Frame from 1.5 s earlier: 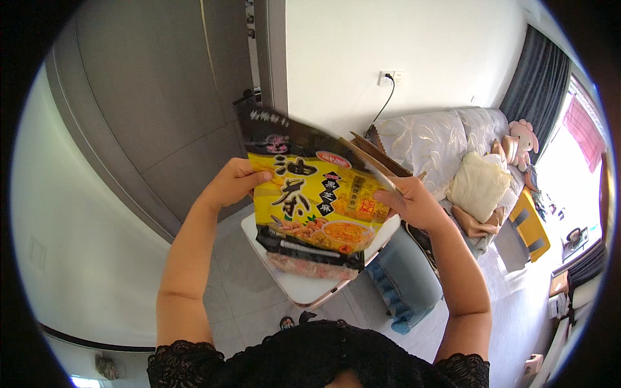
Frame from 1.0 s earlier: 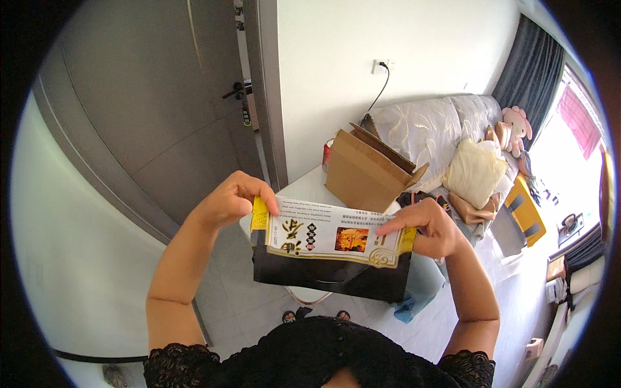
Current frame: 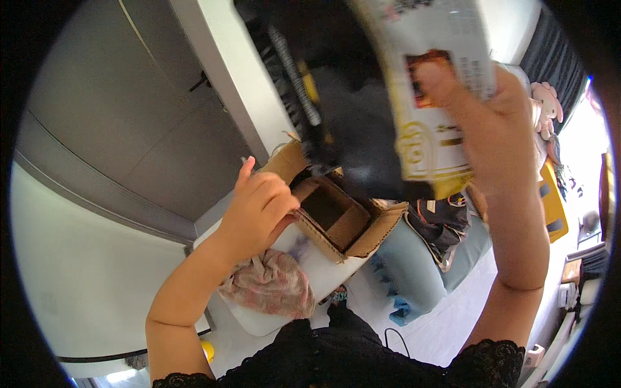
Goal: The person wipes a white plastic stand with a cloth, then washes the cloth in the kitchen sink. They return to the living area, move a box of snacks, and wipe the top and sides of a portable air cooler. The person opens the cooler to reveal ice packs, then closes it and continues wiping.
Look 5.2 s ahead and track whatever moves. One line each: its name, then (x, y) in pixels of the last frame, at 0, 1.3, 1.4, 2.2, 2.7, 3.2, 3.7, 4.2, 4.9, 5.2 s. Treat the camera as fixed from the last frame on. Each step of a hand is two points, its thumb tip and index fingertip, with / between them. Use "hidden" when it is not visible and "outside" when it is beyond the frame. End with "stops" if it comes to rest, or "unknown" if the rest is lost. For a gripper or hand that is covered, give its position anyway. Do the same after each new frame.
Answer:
yellow and black snack bag: (388, 97) (297, 188) (294, 197) (299, 192) (294, 212) (307, 221) (290, 253) (321, 211) (363, 240) (439, 302)
brown cardboard box: (330, 213) (305, 265) (304, 269) (318, 245) (306, 243) (298, 244) (306, 252) (308, 238) (355, 267) (402, 329)
red soda can: (283, 156) (283, 156) (283, 156) (283, 156) (283, 156) (283, 156) (287, 165) (375, 156) (471, 266) outside
left hand: (294, 218)/(296, 206) (306, 325)/(297, 298) (305, 326)/(296, 299) (275, 242)/(265, 198) (240, 195)/(235, 176) (226, 214)/(215, 179) (221, 237)/(197, 207) (254, 248)/(251, 194) (306, 283)/(298, 221) (365, 334)/(375, 273)
right hand: (422, 76)/(420, 80) (400, 233)/(362, 196) (398, 238)/(359, 201) (380, 212)/(350, 183) (339, 228)/(322, 198) (346, 200)/(321, 150) (291, 175)/(285, 138) (378, 184)/(376, 84) (446, 259)/(490, 160) outside/(543, 354)

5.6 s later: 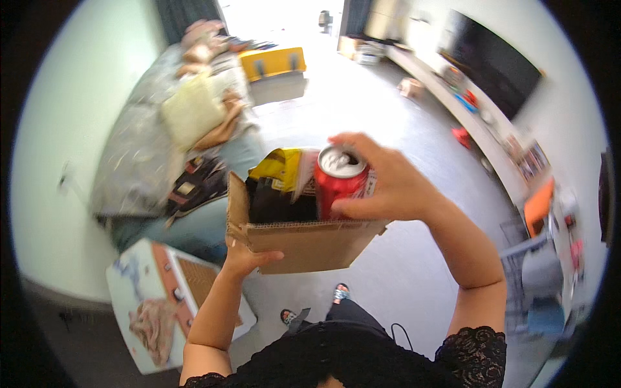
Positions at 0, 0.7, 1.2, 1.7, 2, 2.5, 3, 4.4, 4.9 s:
yellow and black snack bag: (289, 179) (538, 232) (574, 230) (583, 235) (578, 245) (580, 250) (580, 250) hidden hidden
brown cardboard box: (306, 238) (520, 254) (561, 245) (573, 246) (569, 254) (571, 256) (571, 256) hidden hidden
red soda can: (341, 182) (559, 246) (576, 240) (583, 244) (578, 253) (580, 254) (580, 254) hidden hidden
pinkish-brown cloth: (153, 328) (153, 328) (153, 328) (153, 328) (153, 328) (153, 328) (153, 328) (153, 328) (155, 300)
left hand: (284, 259)/(269, 219) (510, 250)/(512, 236) (556, 239)/(557, 231) (568, 241)/(569, 235) (566, 249)/(568, 238) (564, 251)/(565, 242) (560, 284)/(564, 289) (280, 344)/(267, 347) (193, 323)/(179, 322)
right hand: (342, 205)/(339, 146) (547, 253)/(557, 248) (561, 263)/(564, 269) (573, 256)/(575, 260) (567, 260)/(568, 266) (566, 256)/(567, 262) (564, 275)/(562, 286) (244, 307)/(218, 303) (172, 306)/(157, 296)

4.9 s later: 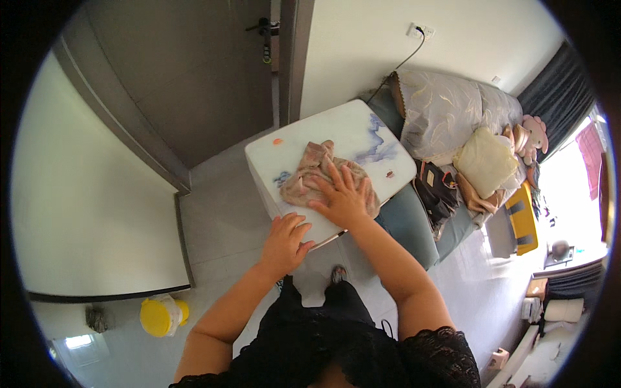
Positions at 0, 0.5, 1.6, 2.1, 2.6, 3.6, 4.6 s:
pinkish-brown cloth: (325, 179) (314, 137) (343, 187) (298, 141) (330, 224) (384, 147) (389, 142)
left hand: (313, 248)/(309, 226) (315, 241)/(306, 214) (315, 239)/(305, 216) (318, 245)/(302, 219) (296, 245)/(288, 236) (347, 217)/(329, 178) (339, 237)/(332, 183)
right hand: (319, 203)/(325, 177) (304, 155)/(301, 138) (342, 218)/(337, 193) (286, 151)/(287, 129) (349, 223)/(334, 211) (378, 166)/(387, 148) (393, 158)/(394, 142)

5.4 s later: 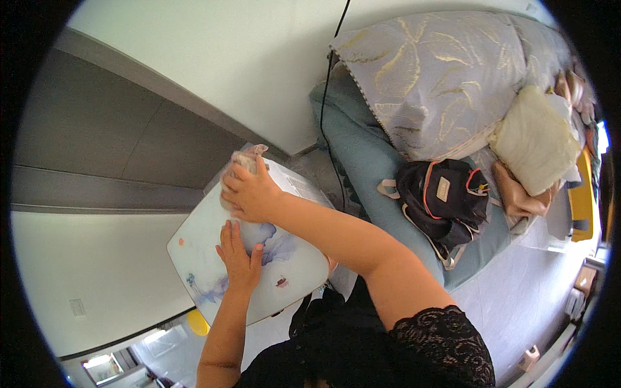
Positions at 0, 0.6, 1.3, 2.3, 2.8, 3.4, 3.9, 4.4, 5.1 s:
pinkish-brown cloth: (244, 170) (241, 159) (243, 204) stops
black power cord with plug: (323, 107) (323, 107) (333, 62) (238, 152) (216, 212) (114, 176) (119, 256) (123, 287) (354, 294)
left hand: (262, 246)/(237, 225) (269, 248)/(234, 227) (317, 186)/(291, 152) (184, 133)/(190, 121) (48, 286)/(53, 294) (83, 341)/(79, 333) (134, 360)/(133, 355) (120, 348)/(117, 342) (213, 278)/(240, 264)
right hand: (235, 212)/(228, 193) (235, 150)/(235, 149) outside (271, 141)/(243, 104) (308, 168)/(305, 164) (221, 65)/(227, 55) (115, 212)/(115, 198) (110, 199)/(111, 183) (412, 326)/(435, 249)

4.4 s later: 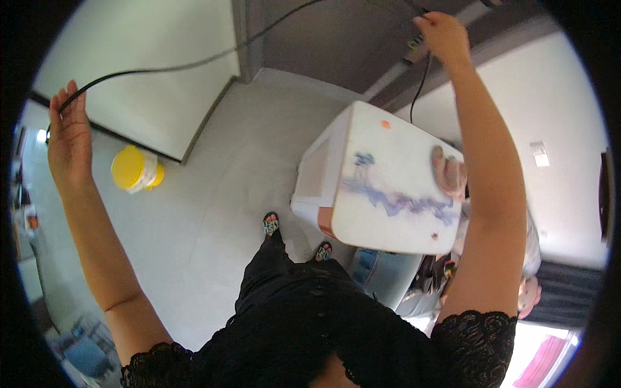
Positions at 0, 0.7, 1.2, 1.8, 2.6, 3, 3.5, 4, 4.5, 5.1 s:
pinkish-brown cloth: (449, 175) (449, 175) (449, 175) (444, 166) (451, 149) (425, 239) (440, 222) (445, 210) (373, 181) (399, 212)
black power cord with plug: (254, 39) (520, 264) (477, 247) (443, 254) stops
left hand: (52, 117)/(58, 100) (527, 230)/(526, 232) (469, 257)/(468, 242) (410, 249)/(420, 223) (432, 217)/(441, 189) (433, 214)/(442, 190) (428, 208)/(439, 186) (414, 224)/(425, 194) (354, 248)/(353, 198) (345, 243)/(345, 197)
right hand: (414, 18)/(422, 18) (539, 263)/(534, 256) (468, 251)/(469, 248) (440, 174)/(449, 156) (461, 153)/(456, 141) (426, 247)/(434, 237) (449, 231)/(450, 225) (452, 214)/(453, 212) (375, 182)/(380, 165) (420, 217)/(428, 208)

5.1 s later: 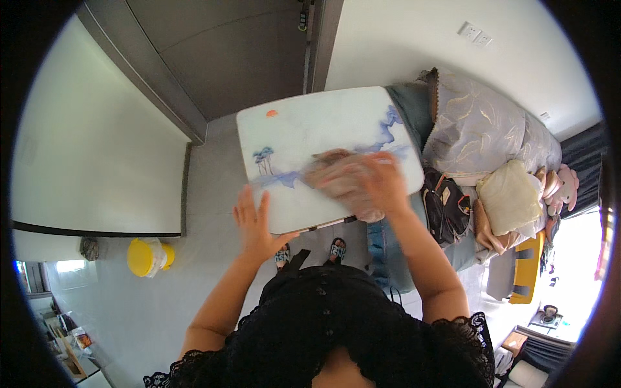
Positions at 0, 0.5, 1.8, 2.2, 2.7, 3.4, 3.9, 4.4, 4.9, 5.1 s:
pinkish-brown cloth: (347, 180) (428, 175) (391, 31) (401, 67) (411, 50) (241, 80) (353, 129) (414, 169) (329, 90) (272, 106)
air cooler's white painted lid: (328, 155) (336, 150) (313, 54) (302, 49) (298, 52) (315, 48) (308, 52) (308, 53) (310, 49) (313, 47)
left hand: (298, 232)/(268, 191) (293, 222)/(260, 180) (222, 25)/(217, 45) (201, 24)/(200, 36) (206, 17)/(202, 34) (188, 11)/(219, 27) (220, 26)/(212, 26) stops
right hand: (365, 174)/(370, 161) (442, 151)/(437, 150) (374, 2)/outside (407, 45)/(401, 47) (411, 33)/(412, 34) (231, 96)/(222, 81) (372, 114)/(370, 102) (421, 162)/(424, 160) (322, 103)/(323, 98) (260, 129)/(257, 118)

